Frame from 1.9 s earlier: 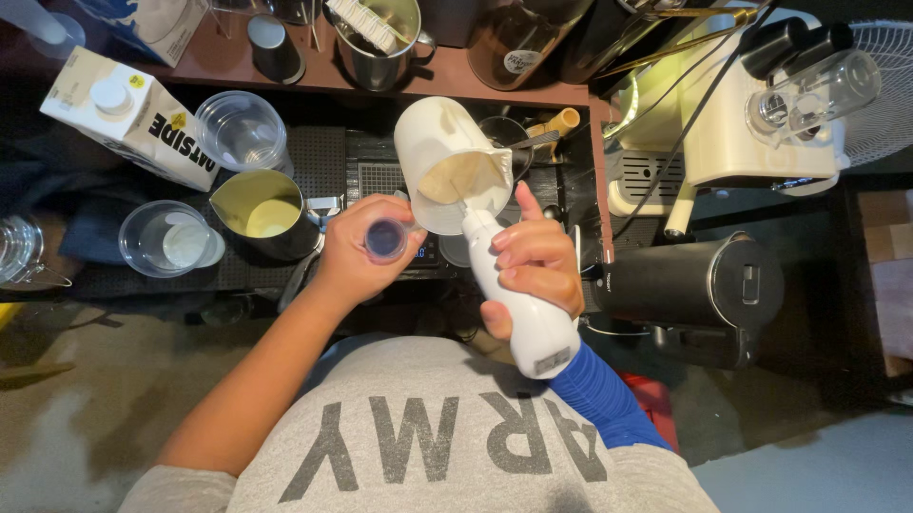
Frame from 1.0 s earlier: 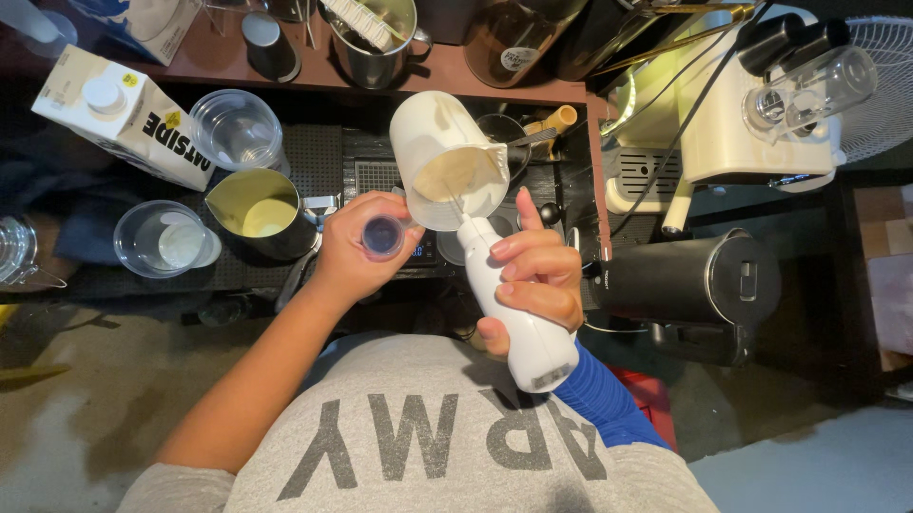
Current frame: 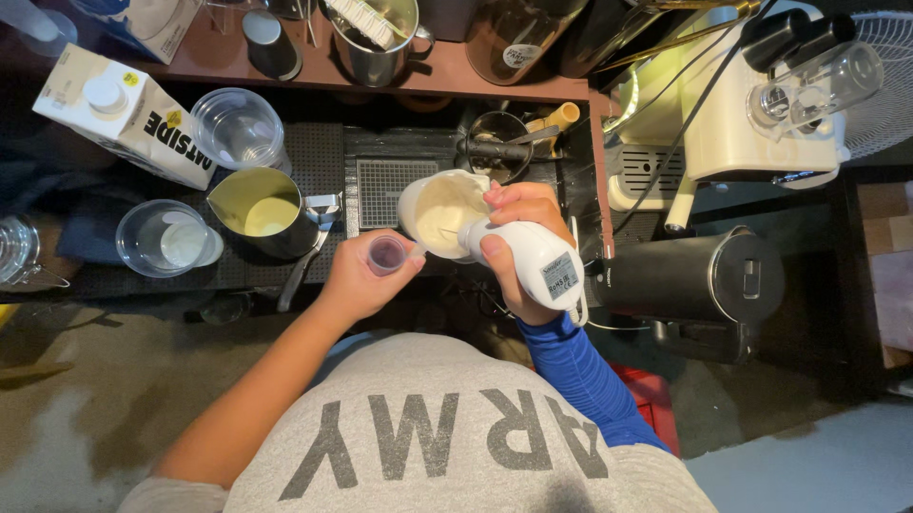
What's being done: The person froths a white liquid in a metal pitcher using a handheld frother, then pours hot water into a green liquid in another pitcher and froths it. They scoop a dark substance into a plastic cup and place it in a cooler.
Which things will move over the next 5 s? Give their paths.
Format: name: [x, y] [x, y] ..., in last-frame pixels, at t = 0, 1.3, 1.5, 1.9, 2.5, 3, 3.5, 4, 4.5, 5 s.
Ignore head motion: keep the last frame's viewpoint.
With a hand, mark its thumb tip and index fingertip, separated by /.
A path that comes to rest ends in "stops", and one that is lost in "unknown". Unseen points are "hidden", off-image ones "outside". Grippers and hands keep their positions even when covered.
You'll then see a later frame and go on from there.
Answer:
white plastic measuring jug: [447, 214] [453, 178] [454, 177] [464, 178] [461, 172] [463, 174] [459, 171] [439, 209] [443, 225] [458, 193]
white handheld frother: [528, 259] [552, 293] [552, 295] [537, 303] [552, 302] [531, 316] [542, 312] [531, 291] [528, 275] [528, 308]
left hand: [420, 261]/[412, 258] [423, 246]/[409, 231] [425, 246]/[408, 233] [431, 245]/[416, 232] [428, 242]/[411, 227] [431, 242]/[414, 227] [425, 239]/[409, 226] [405, 256]/[398, 249] [409, 265]/[400, 256] [425, 255]/[411, 240]
right hand: [482, 240]/[494, 217] [528, 291]/[551, 259] [526, 296]/[549, 266] [505, 308]/[528, 275] [522, 304]/[550, 275] [492, 324]/[526, 297] [505, 310]/[536, 287] [481, 264]/[499, 245] [478, 247]/[494, 228] [494, 308]/[517, 278]

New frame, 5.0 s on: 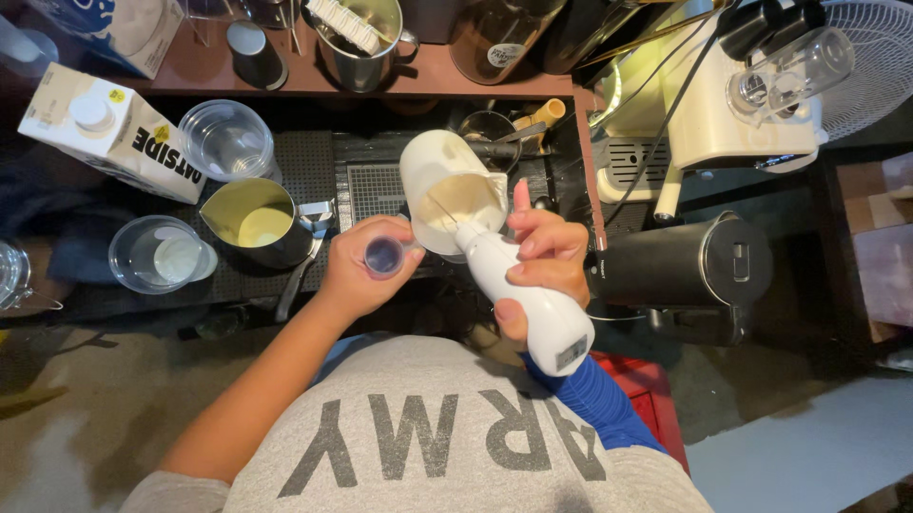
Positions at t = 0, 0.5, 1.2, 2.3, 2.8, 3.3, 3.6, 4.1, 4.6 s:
white plastic measuring jug: [452, 192] [459, 168] [460, 159] [403, 206] [414, 220] [430, 198] [421, 192] [405, 190] [400, 180]
white handheld frother: [528, 302] [550, 286] [537, 293] [469, 261] [493, 244] [526, 227] [497, 207] [466, 168] [462, 148]
small clear plastic measuring cup: [384, 256] [383, 238] [383, 228] [347, 241] [360, 249] [369, 239] [367, 240] [361, 245] [360, 235]
left hand: [422, 256]/[407, 241] [423, 235]/[408, 221] [422, 226]/[409, 211] [381, 247]/[371, 235] [390, 261]/[381, 253] [402, 242]/[391, 234] [400, 243]/[393, 237] [392, 243]/[388, 239] [390, 230]/[386, 228]
right hand: [495, 304]/[515, 273] [518, 286]/[543, 262] [496, 299]/[524, 272] [426, 241]/[440, 220] [448, 218]/[462, 199] [470, 212]/[486, 190] [440, 211]/[451, 186] [418, 176]/[424, 154] [412, 152]/[420, 134]

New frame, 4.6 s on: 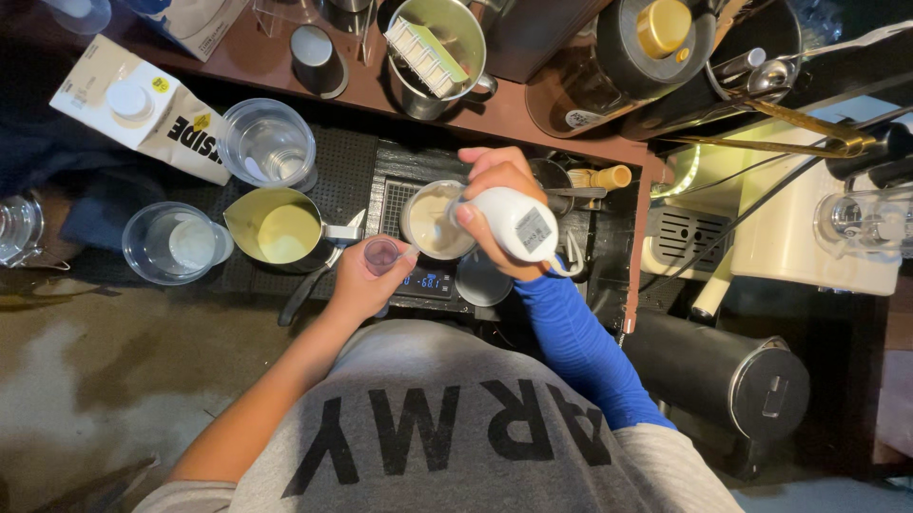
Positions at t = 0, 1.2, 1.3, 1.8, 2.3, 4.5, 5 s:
white handheld frother: [511, 222] [487, 226] [491, 236] [491, 241] [497, 235] hidden hidden
small clear plastic measuring cup: [381, 256] [373, 278] [370, 279] [371, 278] [364, 283] hidden hidden
left hand: [412, 259]/[409, 254] [401, 280]/[389, 242] [399, 280]/[387, 244] [398, 281]/[389, 251] [393, 283]/[382, 255] [375, 331]/[371, 298] [406, 290]/[379, 252]
right hand: [456, 213]/[469, 196] [429, 215]/[443, 202] [435, 229]/[449, 213] [434, 235]/[447, 221] [436, 225]/[451, 213] unknown

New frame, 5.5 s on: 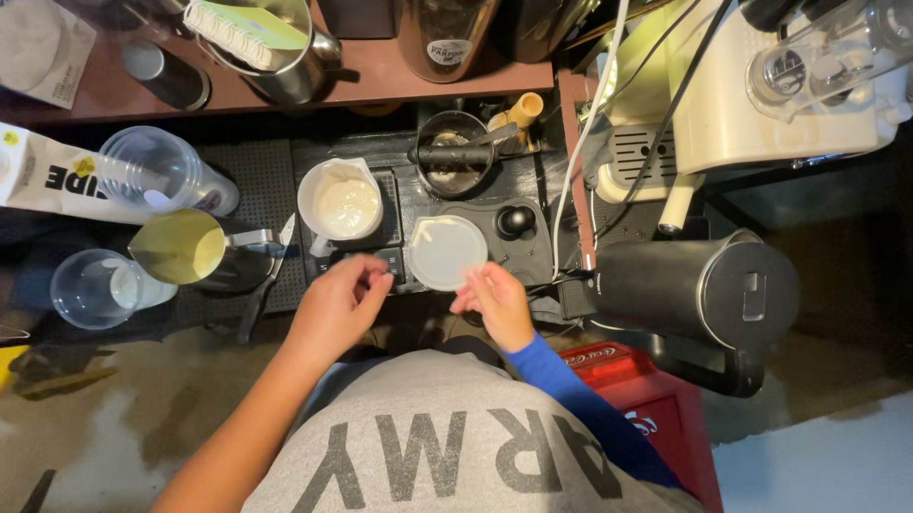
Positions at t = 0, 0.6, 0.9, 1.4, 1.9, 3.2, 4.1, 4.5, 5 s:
white plastic measuring jug: [341, 201] [341, 201] [341, 201] [341, 201] [341, 201] [341, 201] [341, 201] [365, 190] [512, 279]
round translucent plastic lid: [447, 252] [488, 314] [378, 343] [73, 370] outside outside [416, 157] [528, 218] [568, 267]
dark blue cloth: [6, 269] [6, 269] [6, 269] [6, 269] outside outside outside stops
left hand: [391, 281]/[384, 275] [448, 309]/[456, 301] [331, 330]/[348, 322] outside outside outside [206, 372]/[216, 334] [362, 242]/[356, 230] [502, 330]/[502, 323]
right hand: [473, 278]/[465, 277] [576, 284]/[477, 281] [426, 284]/[343, 321] [78, 355]/[73, 334] outside outside [412, 155]/[443, 133] [561, 207]/[531, 177] [559, 269]/[583, 232]

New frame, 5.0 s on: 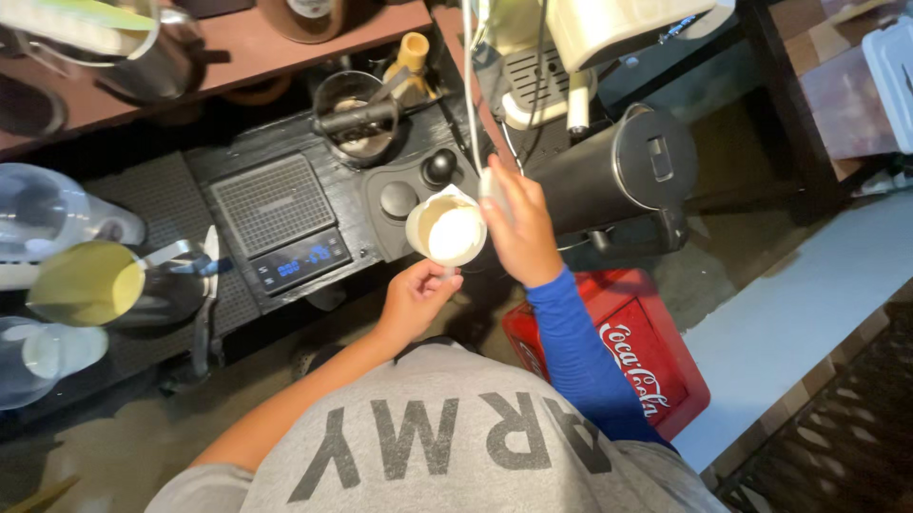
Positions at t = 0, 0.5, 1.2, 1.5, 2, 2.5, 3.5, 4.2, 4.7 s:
white plastic measuring jug: [448, 229] [447, 215] [450, 225] [308, 295] outside outside outside stops
round translucent plastic lid: [492, 197] [451, 210] [455, 218] [308, 287] outside outside outside outside hidden
metal pitcher with handle: [107, 288] [107, 288] [107, 288] [107, 288] [107, 288] [107, 288] [107, 288] [230, 204] [259, 175]
left hand: [455, 281]/[453, 276] [467, 276]/[459, 280] [458, 273]/[455, 276] [264, 346]/[271, 341] outside outside outside [94, 352]/outside [345, 306]/[339, 268]
right hand: [485, 202]/[496, 160] [429, 227]/[452, 176] [465, 233]/[478, 176] [411, 243]/[397, 206] outside outside [195, 231]/[194, 215] [307, 206]/[324, 219] [368, 193]/[364, 169]

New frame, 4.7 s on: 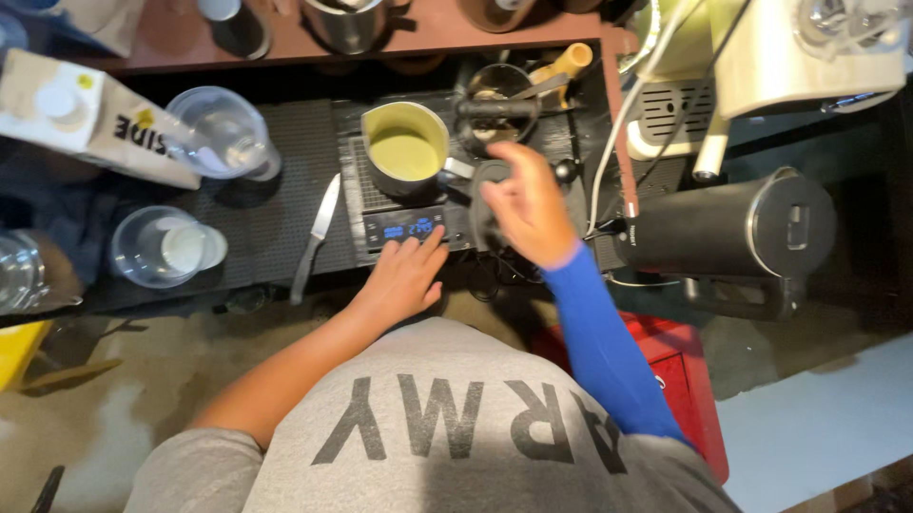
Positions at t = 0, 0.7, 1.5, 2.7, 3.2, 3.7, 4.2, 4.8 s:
black electric kettle: [730, 232] [717, 233] [716, 250] [516, 195] [514, 188] [517, 181] stops
left hand: [436, 289]/[442, 253] [439, 281]/[438, 248] [365, 239]/[359, 217] [333, 261]/[318, 215] [334, 261]/[319, 215] unknown
right hand: [503, 194]/[507, 170] [811, 318]/[763, 297] [885, 356]/[861, 334] [480, 115]/[523, 112] [478, 108]/[516, 100] [480, 101]/[527, 101] [474, 102]/[531, 105] [479, 121]/[543, 123]

